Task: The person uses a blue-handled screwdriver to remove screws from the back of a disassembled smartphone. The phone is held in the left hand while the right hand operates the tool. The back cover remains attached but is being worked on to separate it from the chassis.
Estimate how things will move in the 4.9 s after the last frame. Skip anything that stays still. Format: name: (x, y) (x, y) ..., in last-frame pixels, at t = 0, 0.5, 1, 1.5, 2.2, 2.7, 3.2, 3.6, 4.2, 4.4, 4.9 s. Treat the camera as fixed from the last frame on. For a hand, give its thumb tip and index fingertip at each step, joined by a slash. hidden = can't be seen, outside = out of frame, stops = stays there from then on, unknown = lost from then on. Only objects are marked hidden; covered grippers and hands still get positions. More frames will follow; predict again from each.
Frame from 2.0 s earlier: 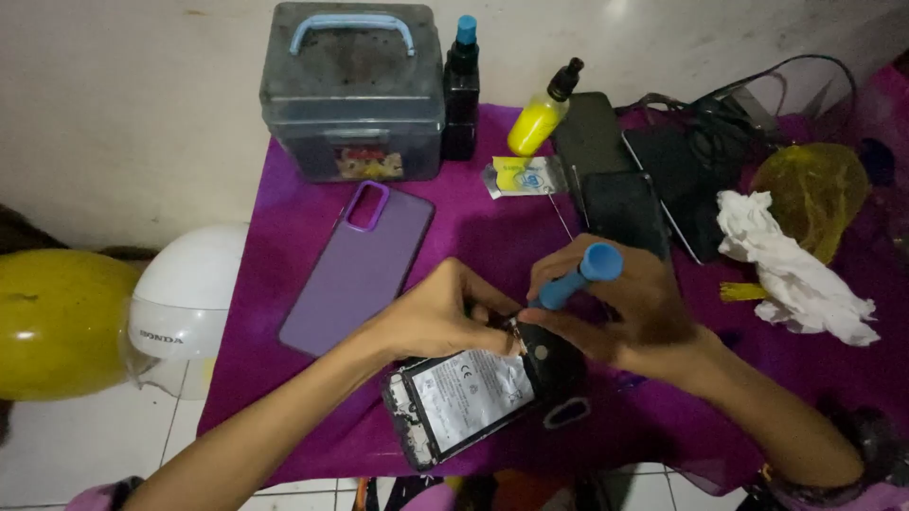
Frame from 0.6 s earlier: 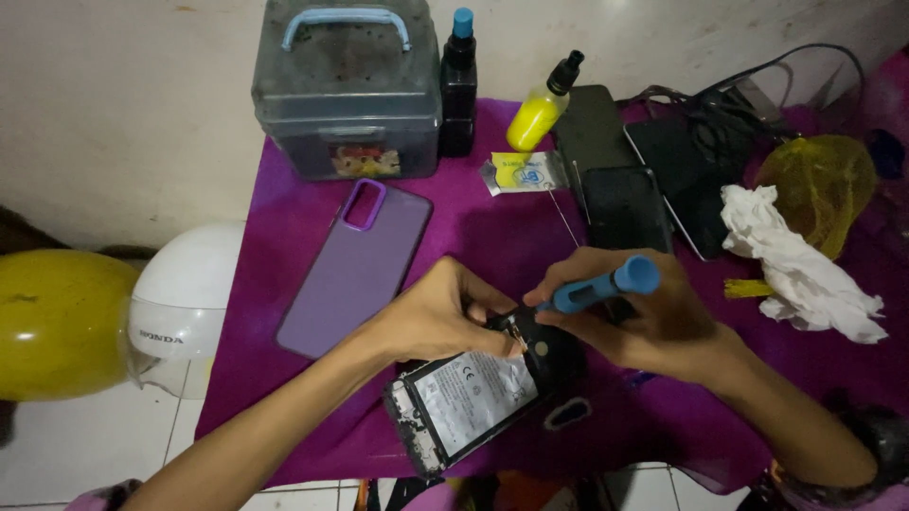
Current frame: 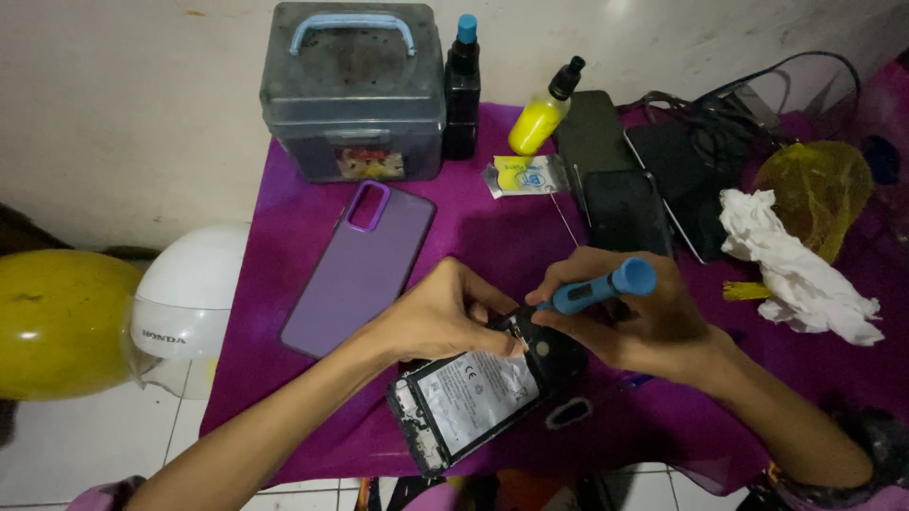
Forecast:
disassembled black smartphone: (486, 389) (485, 388) (485, 388) (487, 389) (485, 388) (484, 389) (483, 388) (481, 389) (469, 385) (486, 375) (492, 356)
blue-handled screwdriver: (585, 292) (585, 309) (596, 278) (592, 295) (585, 308) (601, 328) (584, 323) (584, 315) (717, 211) (793, 178) (759, 313)
left hand: (525, 352)/(527, 339) (525, 352)/(525, 339) (527, 349)/(535, 332) (527, 350)/(531, 333) (525, 352)/(518, 337) (528, 352)/(537, 337) (525, 352)/(534, 333) (524, 353)/(528, 340) (507, 346)/(525, 317) (517, 326)/(533, 319) (518, 301)/(530, 294)
right hand: (536, 320)/(546, 295) (528, 328)/(549, 302) (546, 306)/(545, 312) (551, 319)/(551, 297) (535, 323)/(548, 304) (541, 335)/(542, 322) (548, 330)/(542, 317) (541, 327)/(545, 307) (613, 254)/(640, 231) (689, 212)/(724, 188) (688, 313)/(710, 306)

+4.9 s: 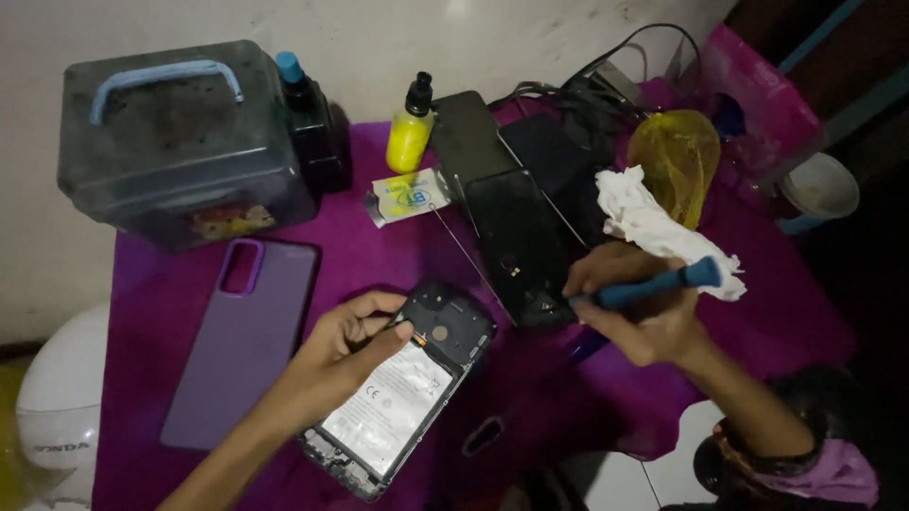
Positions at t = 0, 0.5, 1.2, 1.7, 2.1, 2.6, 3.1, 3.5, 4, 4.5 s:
blue-handled screwdriver: (632, 291) (612, 307) (613, 301) (615, 251) (533, 255) (535, 258) (532, 263) stops
left hand: (413, 328)/(428, 315) (418, 327)/(435, 325) (423, 327)/(425, 330) (420, 332)/(415, 326) (422, 338)/(402, 324) (418, 339)/(395, 331) stops
right hand: (574, 303)/(590, 293) (561, 316)/(570, 307) (541, 298)/(555, 301) (566, 278)/(570, 267) (487, 301)/(489, 284) (494, 290)/(496, 277) (490, 289)/(488, 283) (490, 292)/(487, 286) (491, 294)/(484, 287) (493, 304)/(491, 289)

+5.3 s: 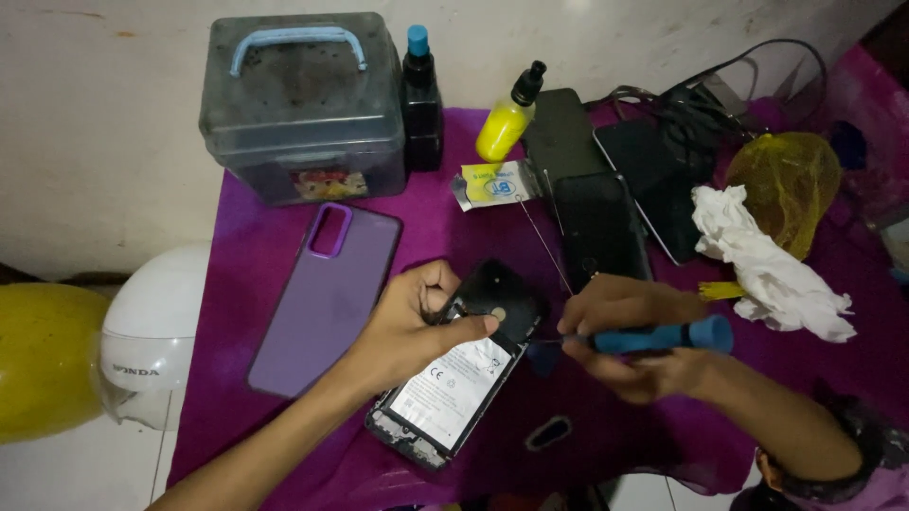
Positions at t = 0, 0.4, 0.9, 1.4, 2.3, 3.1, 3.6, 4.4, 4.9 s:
blue-handled screwdriver: (636, 339) (638, 354) (649, 328) (654, 335) (654, 335) (590, 338) (571, 290) (595, 330) (583, 312)
left hand: (489, 326)/(466, 316) (489, 325)/(466, 313) (486, 318)/(487, 260) (508, 364)/(486, 311) (509, 361)/(487, 326) (493, 318)/(476, 302) (493, 321)/(487, 298) (484, 328)/(486, 291) (484, 329)/(484, 295)
right hand: (568, 338)/(578, 325) (564, 346)/(565, 331) (568, 327)/(581, 329) (560, 336)/(576, 337) (573, 345)/(588, 342) (572, 358)/(535, 335) (550, 357)/(547, 266) (595, 339)/(561, 317) (538, 363)/(528, 308)

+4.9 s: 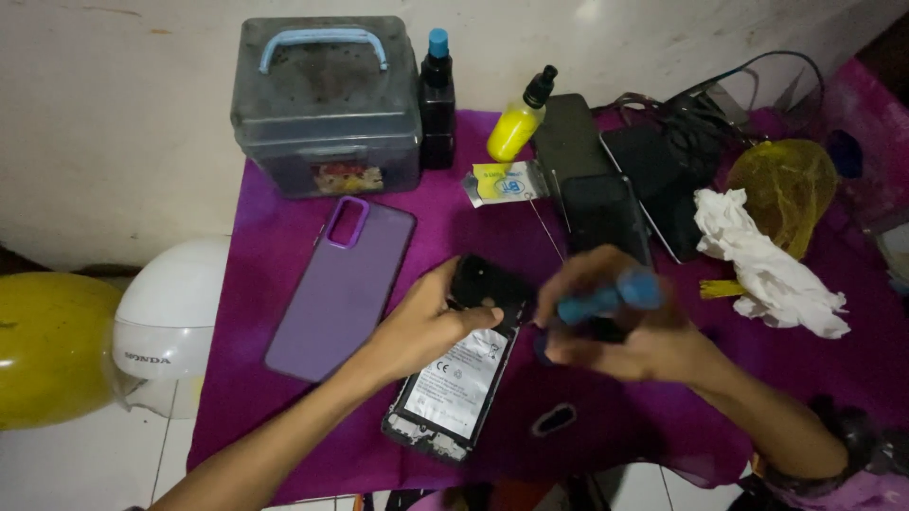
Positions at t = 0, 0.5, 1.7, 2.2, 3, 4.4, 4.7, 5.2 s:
blue-handled screwdriver: (591, 304) (596, 305) (609, 303) (597, 313) (611, 303) (600, 294) (588, 307) (597, 313)
right hand: (546, 352)/(538, 299) (541, 324)/(527, 318) (574, 333)/(559, 312) (536, 320)/(547, 299) (576, 327)/(565, 323) (577, 329)/(546, 296) (561, 322)/(529, 314) (555, 334)/(545, 315)

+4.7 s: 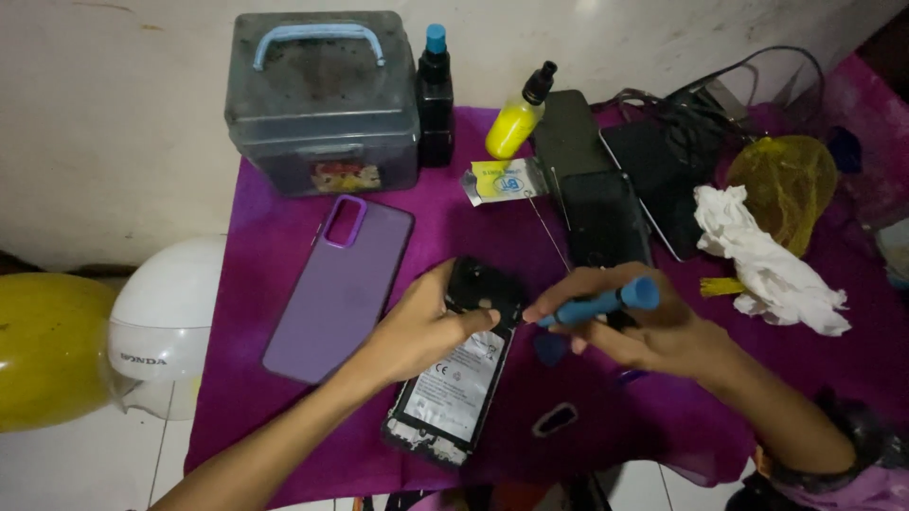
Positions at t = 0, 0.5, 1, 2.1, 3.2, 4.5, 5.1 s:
disassembled black smartphone: (454, 362) (454, 362) (453, 360) (455, 362) (455, 362) (474, 344) (476, 325)
blue-handled screwdriver: (589, 307) (599, 312) (596, 309) (592, 297) (599, 281) (670, 246) (701, 230)
left hand: (496, 319)/(491, 282) (495, 321)/(491, 280) (491, 320)/(487, 269) (493, 321)/(491, 281) (496, 321)/(489, 290) (486, 284)/(482, 272) (481, 266)/(476, 252)
right hand: (562, 321)/(529, 313) (556, 334)/(546, 315) (543, 327)/(543, 315) (564, 323)/(537, 303) (541, 311)/(555, 310) (624, 283)/(631, 274) (643, 272)/(651, 261)

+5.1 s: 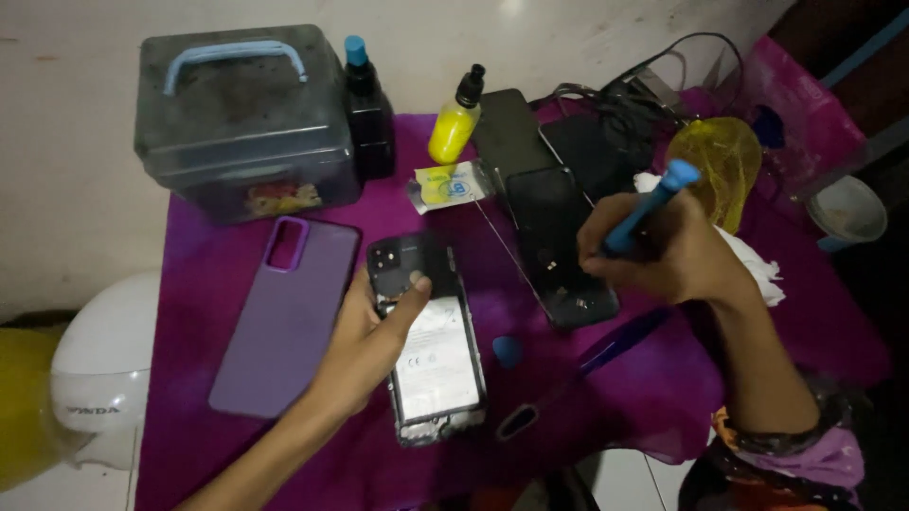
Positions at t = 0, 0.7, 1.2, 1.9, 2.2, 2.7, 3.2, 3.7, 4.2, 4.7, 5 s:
disassembled black smartphone: (428, 338) (414, 303) (426, 314) (425, 323) stops
blue-handled screwdriver: (632, 221) (559, 252) (578, 219) (569, 224) (563, 227) (563, 226) (561, 225) (561, 225) (564, 226) (573, 227) (572, 228)
left hand: (425, 278)/(422, 263) (459, 336)/(391, 240) (460, 338)/(424, 254) (458, 340)/(430, 260) stops
right hand: (583, 268)/(590, 256) (509, 293)/(515, 282) (535, 235)/(542, 234) (529, 235)/(536, 238) (527, 240)/(533, 242) (525, 240)/(530, 244) (524, 239)/(529, 244) (522, 238)/(527, 243) (523, 235)/(531, 242) (525, 242)/(531, 237) (526, 244)/(533, 243)

